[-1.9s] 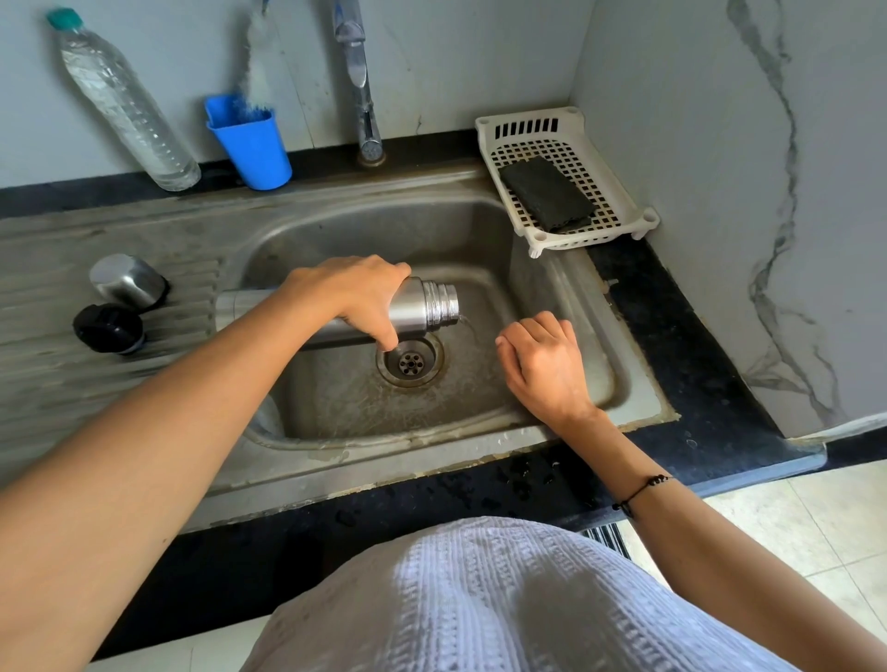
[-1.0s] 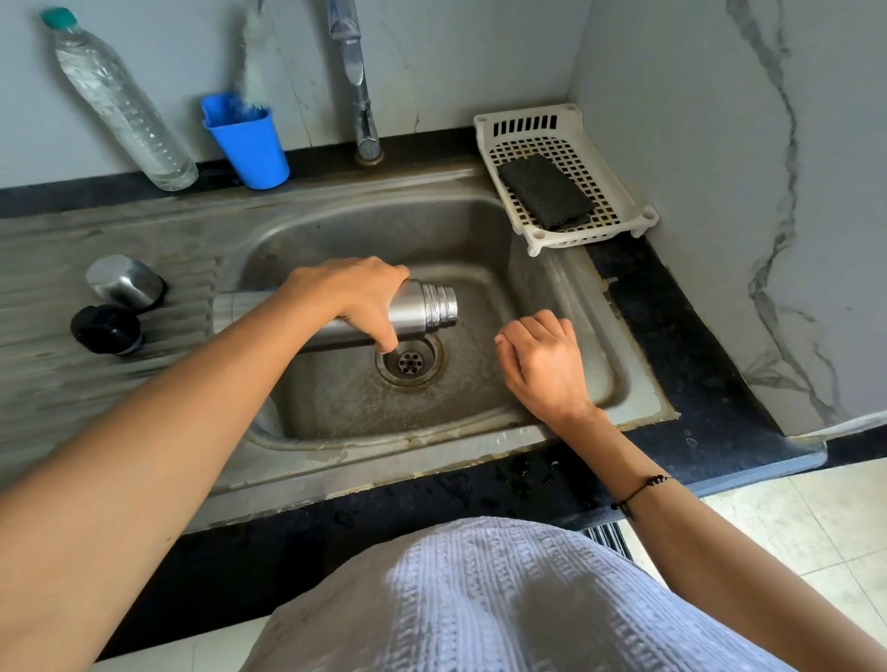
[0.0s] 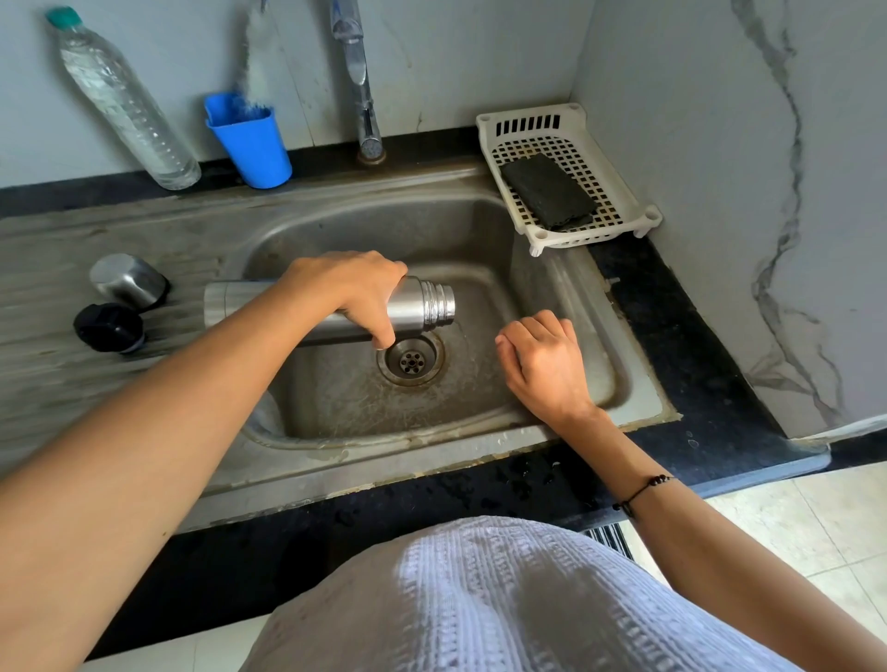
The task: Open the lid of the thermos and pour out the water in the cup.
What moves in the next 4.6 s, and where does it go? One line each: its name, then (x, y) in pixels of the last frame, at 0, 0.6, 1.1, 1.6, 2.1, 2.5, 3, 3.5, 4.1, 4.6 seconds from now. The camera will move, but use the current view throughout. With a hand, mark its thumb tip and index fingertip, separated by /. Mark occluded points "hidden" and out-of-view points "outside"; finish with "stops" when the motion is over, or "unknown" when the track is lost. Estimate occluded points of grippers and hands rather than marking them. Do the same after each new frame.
stainless steel thermos body: (330, 308) (329, 303) (327, 290) (327, 292) (323, 286) (318, 279) (327, 299) (285, 297) outside outside
left hand: (384, 346)/(393, 287) (383, 344)/(392, 288) (380, 336)/(388, 280) (380, 340)/(392, 280) (376, 336)/(383, 284) (373, 335)/(375, 286) (384, 355)/(383, 308) (346, 317)/(303, 238) outside outside
right hand: (508, 330)/(512, 348) (506, 330)/(511, 348) (508, 330)/(512, 347) (508, 329)/(511, 346) (508, 329)/(512, 348) (506, 333)/(510, 351) (505, 336)/(510, 354) (483, 329)/(488, 347) (168, 390)/(148, 374) (74, 410)/(51, 394)

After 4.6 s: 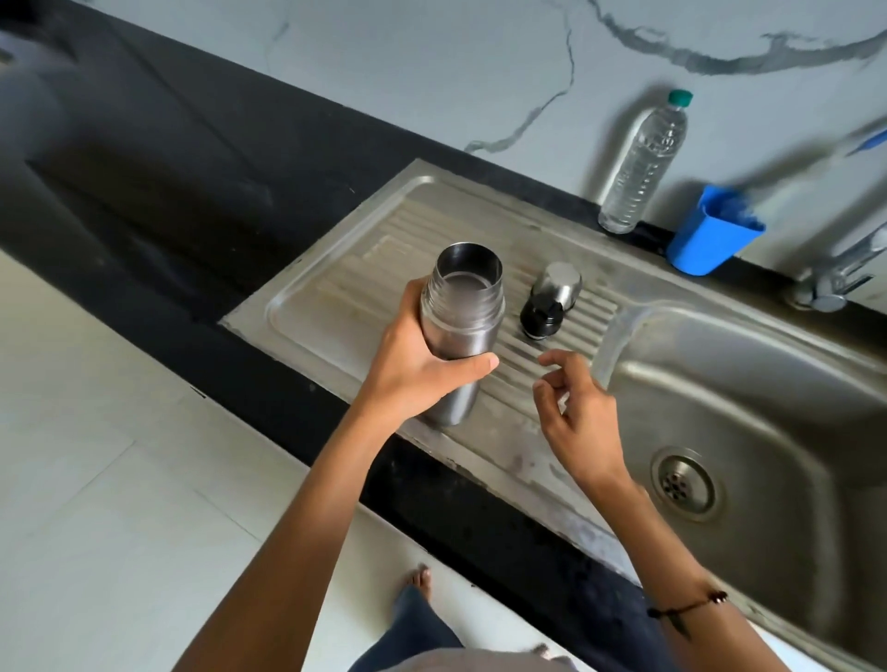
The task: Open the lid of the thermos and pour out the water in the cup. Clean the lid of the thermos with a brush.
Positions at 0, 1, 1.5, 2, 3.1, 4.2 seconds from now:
stainless steel thermos body: (459, 337) (439, 347) stops
blue and white bottle brush: (818, 166) (818, 166) (818, 166) (864, 141) (886, 132) (746, 439)
left hand: (496, 366)/(456, 294) (547, 443)/(521, 412) (853, 335)/(831, 312) (820, 193)/(830, 184) (739, 258)/(742, 251) (651, 360)/(655, 354)
right hand: (543, 381)/(539, 361) (581, 388)/(574, 370) (788, 371)/(776, 351) (850, 163)/(836, 139) outside/(884, 113) (797, 452)/(781, 451)

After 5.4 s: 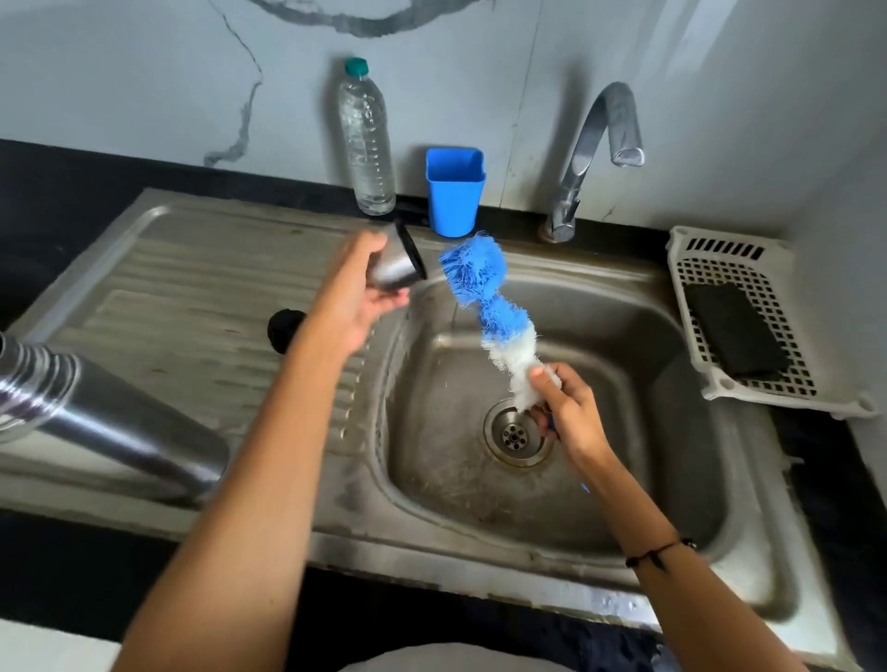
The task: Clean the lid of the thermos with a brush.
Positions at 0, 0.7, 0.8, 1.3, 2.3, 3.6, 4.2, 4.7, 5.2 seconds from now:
steel thermos cup lid: (395, 258) (404, 335) (413, 340) (442, 322) (432, 343) (442, 347) (435, 353) (434, 359) (429, 367)
blue and white bottle brush: (527, 374) (529, 416) (533, 415) (536, 420) (528, 434) (538, 432) stops
left hand: (391, 239)/(388, 247) (391, 312)/(403, 318) (415, 313)/(412, 314) (438, 332)/(418, 298) (455, 329)/(442, 327) (437, 322)/(448, 331) (440, 327)/(437, 329) (439, 332)/(441, 337) (444, 341)/(441, 347)
right hand: (531, 370)/(532, 387) (536, 398)/(535, 399) (537, 407)/(547, 399) (536, 396)/(530, 409) (530, 406)/(525, 422) (540, 406)/(538, 421) (540, 398)/(540, 420) (541, 398)/(546, 411) (534, 402)/(538, 418)

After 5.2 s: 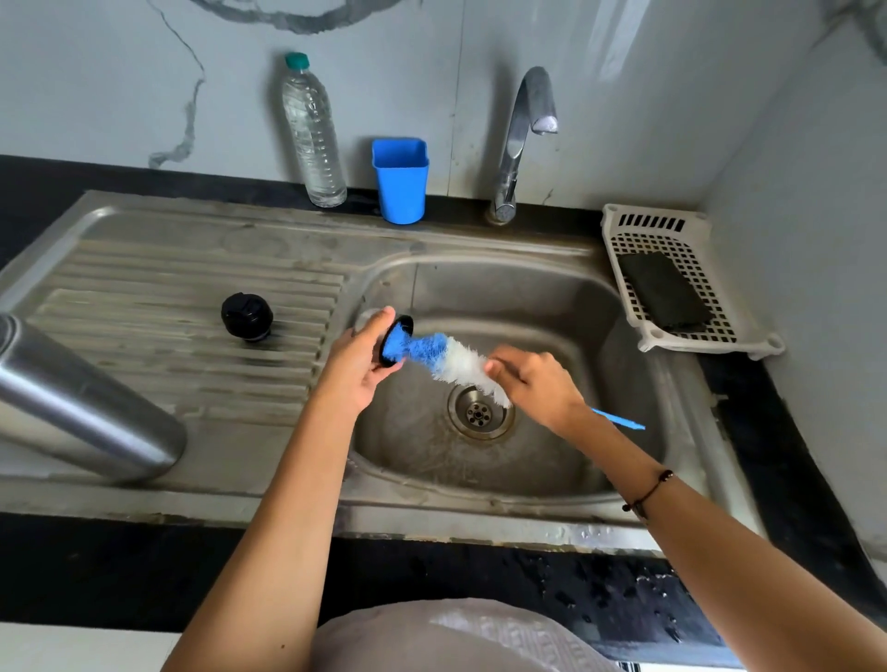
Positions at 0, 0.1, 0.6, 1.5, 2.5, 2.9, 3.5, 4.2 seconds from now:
steel thermos cup lid: (384, 337) (385, 320) (391, 320) (399, 331) (396, 324) (378, 324) (387, 317) (380, 319)
blue and white bottle brush: (482, 373) (481, 371) (487, 364) (497, 367) (534, 332) (513, 336) (471, 349) (457, 353)
left hand: (397, 311)/(394, 319) (395, 297)/(400, 300) (390, 298)/(396, 312) (391, 308)/(401, 331) (402, 314)/(391, 294) (375, 301)/(376, 311) (375, 289)/(388, 296) (357, 303)/(376, 294)
right hand: (485, 361)/(490, 378) (486, 357)/(486, 374) (493, 349)/(498, 371) (500, 355)/(509, 374) (530, 312)/(537, 316) (516, 331)/(535, 349) (480, 361)/(467, 322) (473, 367)/(458, 317)

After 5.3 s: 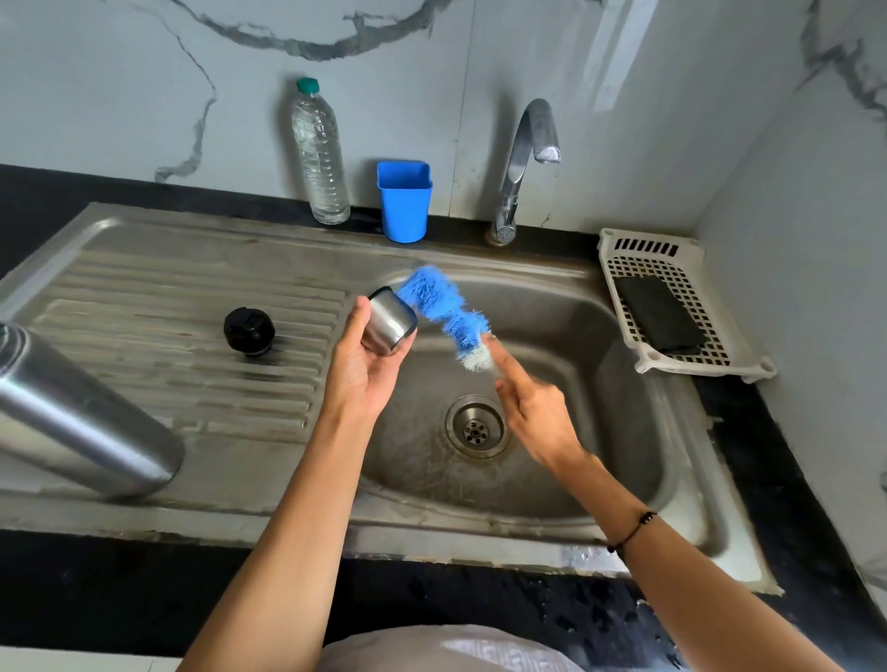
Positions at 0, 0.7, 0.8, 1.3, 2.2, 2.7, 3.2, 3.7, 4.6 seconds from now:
steel thermos cup lid: (388, 319) (384, 332) (384, 322) (377, 318) (370, 304) (387, 312) (388, 307) (397, 306) (383, 317)
blue and white bottle brush: (486, 364) (463, 382) (471, 367) (464, 380) (484, 366) (467, 368) (488, 362) stops
left hand: (369, 297)/(379, 295) (370, 299)/(387, 299) (364, 306)/(384, 300) (354, 294)/(376, 294) (354, 287)/(375, 286) (361, 288)/(390, 284) (377, 289)/(384, 288) (381, 291)/(404, 293) (371, 301)/(412, 305)
right hand: (500, 377)/(491, 326) (478, 394)/(464, 342) (486, 383)/(477, 329) (481, 390)/(466, 342) (495, 375)/(494, 324) (478, 374)/(466, 326) (493, 373)/(491, 326) (496, 364)/(494, 313) (502, 370)/(494, 319)

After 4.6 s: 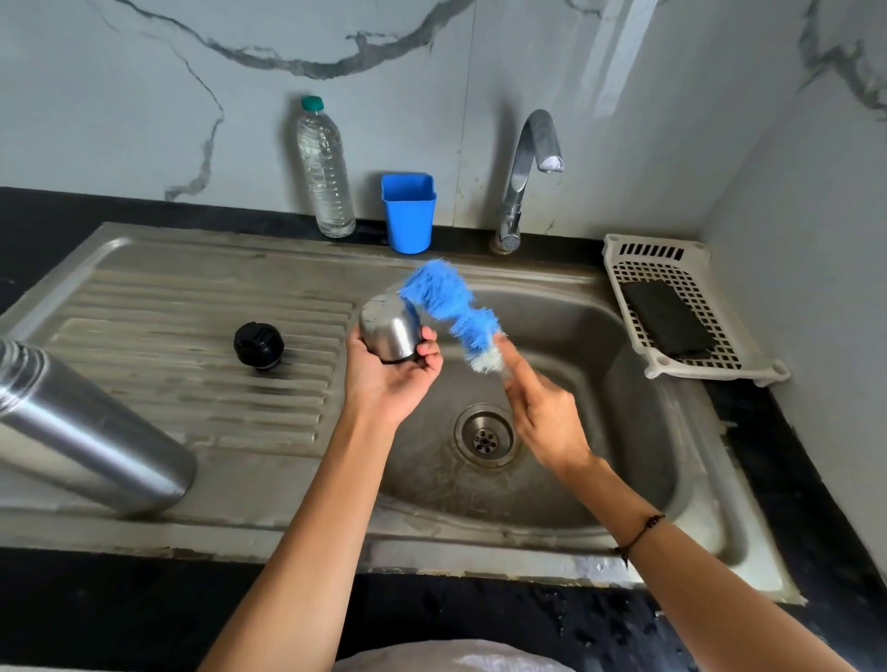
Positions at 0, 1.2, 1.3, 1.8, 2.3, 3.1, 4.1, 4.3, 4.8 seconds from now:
steel thermos cup lid: (391, 328) (407, 348) (419, 354) (394, 322) (364, 303) (323, 276) (315, 288) stops
black thermos stopper: (258, 345) (258, 345) (258, 345) (258, 345) (258, 345) (258, 345) (258, 336) (274, 310) (383, 216)
blue and white bottle brush: (496, 369) (484, 377) (493, 374) (490, 372) (457, 354) (414, 324) (399, 348) (418, 324) (465, 198)
left hand: (379, 313)/(419, 316) (404, 331)/(402, 314) (423, 341)/(423, 317) (379, 310)/(388, 309) (357, 297)/(354, 297) (340, 291)/(302, 264) (291, 350)/(256, 318) (299, 314)/(273, 292) (393, 196)/(383, 201)
right hand: (511, 379)/(502, 328) (498, 387)/(487, 337) (507, 381)/(499, 333) (498, 380)/(493, 335) (463, 356)/(463, 316) (418, 329)/(417, 293) (398, 352)/(399, 316) (421, 330)/(417, 291) (460, 196)/(442, 166)

